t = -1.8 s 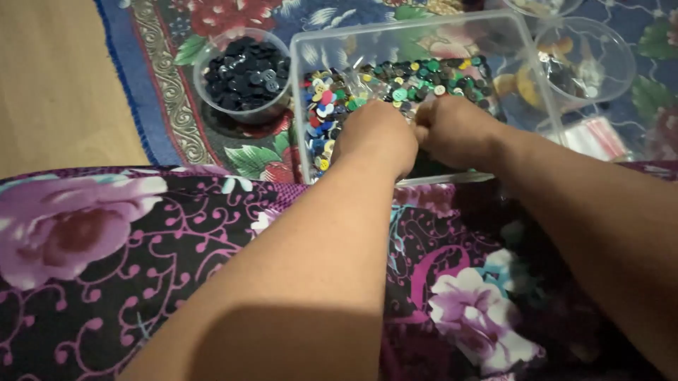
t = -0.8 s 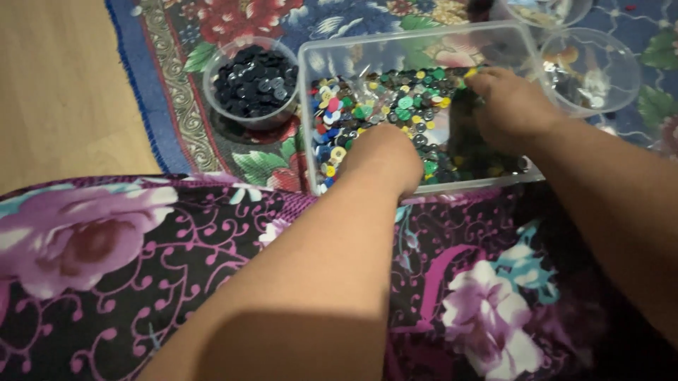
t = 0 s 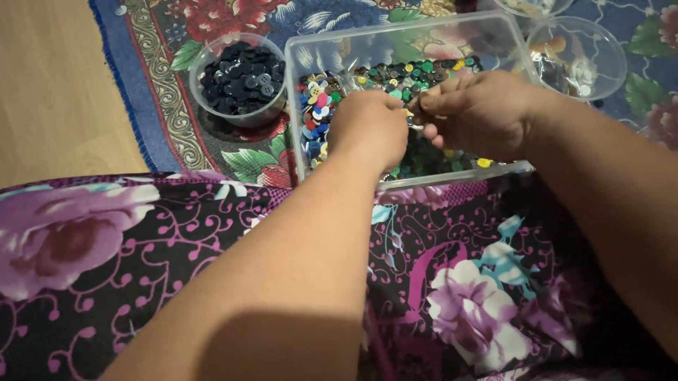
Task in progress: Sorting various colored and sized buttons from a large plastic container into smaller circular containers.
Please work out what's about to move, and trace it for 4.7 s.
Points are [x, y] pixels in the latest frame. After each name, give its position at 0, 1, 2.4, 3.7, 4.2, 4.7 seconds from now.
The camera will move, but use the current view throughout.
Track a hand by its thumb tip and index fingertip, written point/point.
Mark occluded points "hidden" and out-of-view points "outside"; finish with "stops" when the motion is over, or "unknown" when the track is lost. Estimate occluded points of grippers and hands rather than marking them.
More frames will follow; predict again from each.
left hand: [392, 115]/[402, 120] [273, 69]/[301, 73] [378, 144]/[375, 155] [364, 116]/[361, 131] [294, 75]/[312, 77] [364, 128]/[363, 135]
right hand: [427, 101]/[423, 109] [433, 113]/[421, 105] [428, 128]/[433, 124] [406, 102]/[401, 109] [421, 122]/[411, 121] [406, 146]/[407, 139]

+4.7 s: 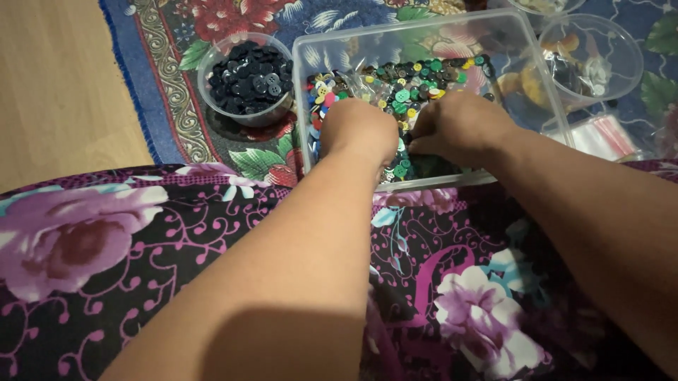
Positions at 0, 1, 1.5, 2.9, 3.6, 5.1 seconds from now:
left hand: [373, 129]/[371, 136] [276, 53]/[300, 69] [380, 121]/[380, 131] [376, 130]/[374, 132] [292, 53]/[296, 63] [387, 127]/[374, 135]
right hand: [415, 148]/[416, 140] [423, 136]/[411, 128] [406, 115]/[409, 121] [412, 119]/[414, 123] [405, 128]/[385, 118] [409, 135]/[404, 133]

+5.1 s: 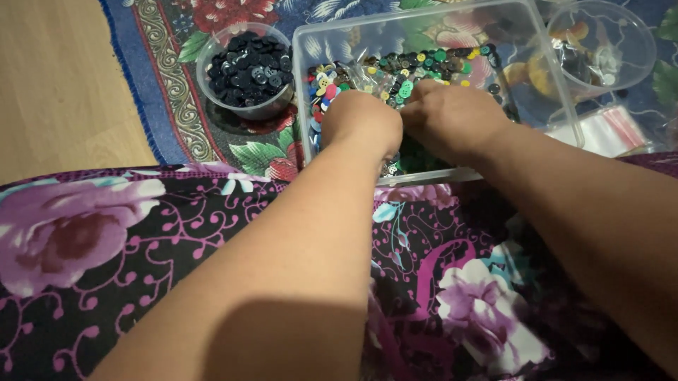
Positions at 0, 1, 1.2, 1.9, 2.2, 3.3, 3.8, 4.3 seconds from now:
left hand: [386, 123]/[374, 132] [377, 152]/[378, 145] [376, 142]/[380, 140] [303, 58]/[317, 71] [301, 63]/[314, 73] [359, 147]/[354, 137] [361, 157]/[363, 160] [377, 141]/[368, 149]
right hand: [409, 131]/[404, 129] [409, 112]/[400, 116] [414, 104]/[405, 102] [417, 112]/[382, 99] [407, 130]/[375, 116] [394, 132]/[397, 127] [390, 127]/[409, 133] [400, 138]/[409, 137]

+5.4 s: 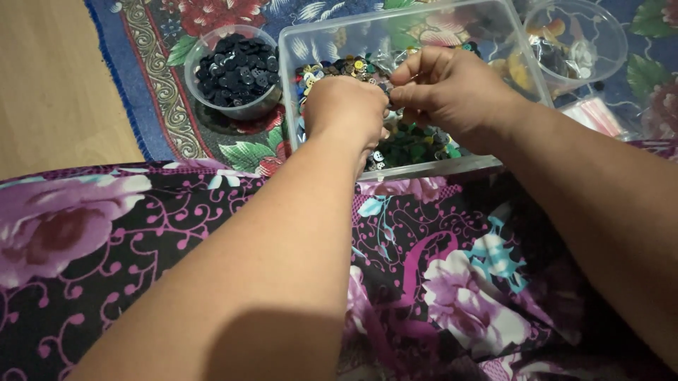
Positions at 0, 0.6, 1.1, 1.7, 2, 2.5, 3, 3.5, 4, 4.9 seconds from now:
left hand: [371, 100]/[381, 111] [229, 62]/[249, 59] [309, 98]/[310, 100] [313, 117]/[308, 131] [350, 114]/[346, 112] [368, 121]/[353, 131] [367, 98]/[375, 100] [368, 85]/[381, 86] [384, 89]/[386, 96] [282, 60]/[305, 69]
right hand: [394, 98]/[399, 86] [391, 153]/[374, 133] [415, 133]/[401, 131] [410, 123]/[395, 125] [394, 122]/[360, 101] [382, 121]/[374, 118] [389, 91]/[389, 87] [397, 83]/[390, 79] [398, 85]/[395, 87] [416, 90]/[415, 89]

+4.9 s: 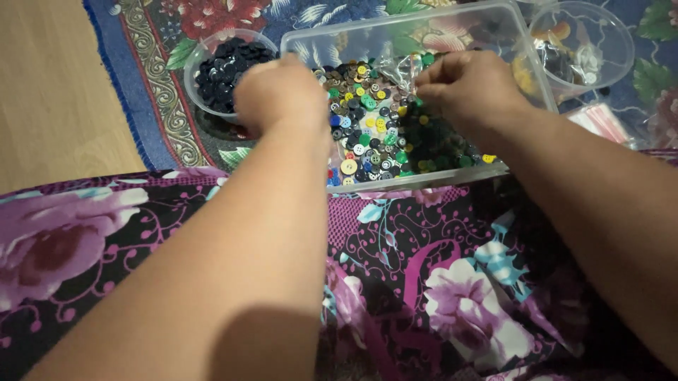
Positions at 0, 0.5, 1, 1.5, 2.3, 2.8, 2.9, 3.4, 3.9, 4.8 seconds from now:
left hand: [284, 65]/[307, 74] [315, 58]/[319, 82] [361, 157]/[353, 148] [364, 140]/[361, 144] [296, 67]/[307, 79] [325, 77]/[329, 98] [349, 117]/[351, 127] [386, 117]/[382, 130] [273, 57]/[300, 66] [358, 137]/[356, 143]
right hand: [420, 95]/[419, 93] [402, 118]/[389, 106] [401, 135]/[403, 126] [388, 125]/[389, 121] [434, 122]/[426, 114] [411, 131]/[403, 133] [408, 132]/[394, 134] [405, 103]/[404, 107] [423, 119]/[414, 110] [403, 136]/[407, 134]

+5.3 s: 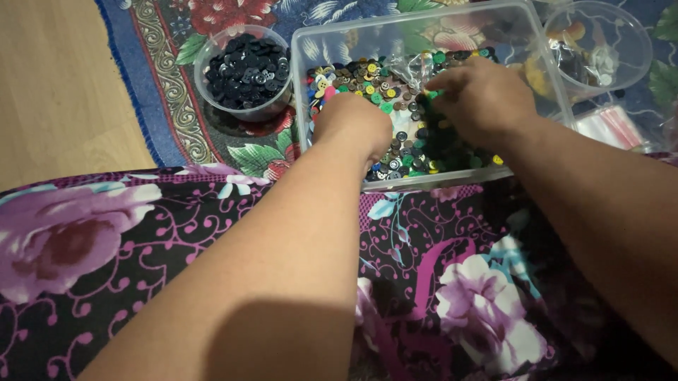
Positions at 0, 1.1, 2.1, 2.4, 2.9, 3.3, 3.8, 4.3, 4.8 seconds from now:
dark round button: hidden hidden hidden [393, 121] [323, 80] [260, 43] hidden hidden hidden
left hand: [359, 144]/[359, 149] [384, 133]/[374, 140] [377, 159]/[369, 155] [381, 131]/[369, 145] [348, 78]/[353, 96] [270, 47]/[271, 36] [374, 154]/[381, 141] [379, 150]/[377, 145] [337, 67]/[327, 85]
right hand: [441, 106]/[434, 88] [423, 116]/[422, 113] [408, 130]/[417, 131] [397, 122]/[405, 129] [418, 116]/[416, 121] [421, 164]/[410, 161] [407, 120]/[380, 102] [403, 121]/[416, 124] [401, 113]/[370, 88]

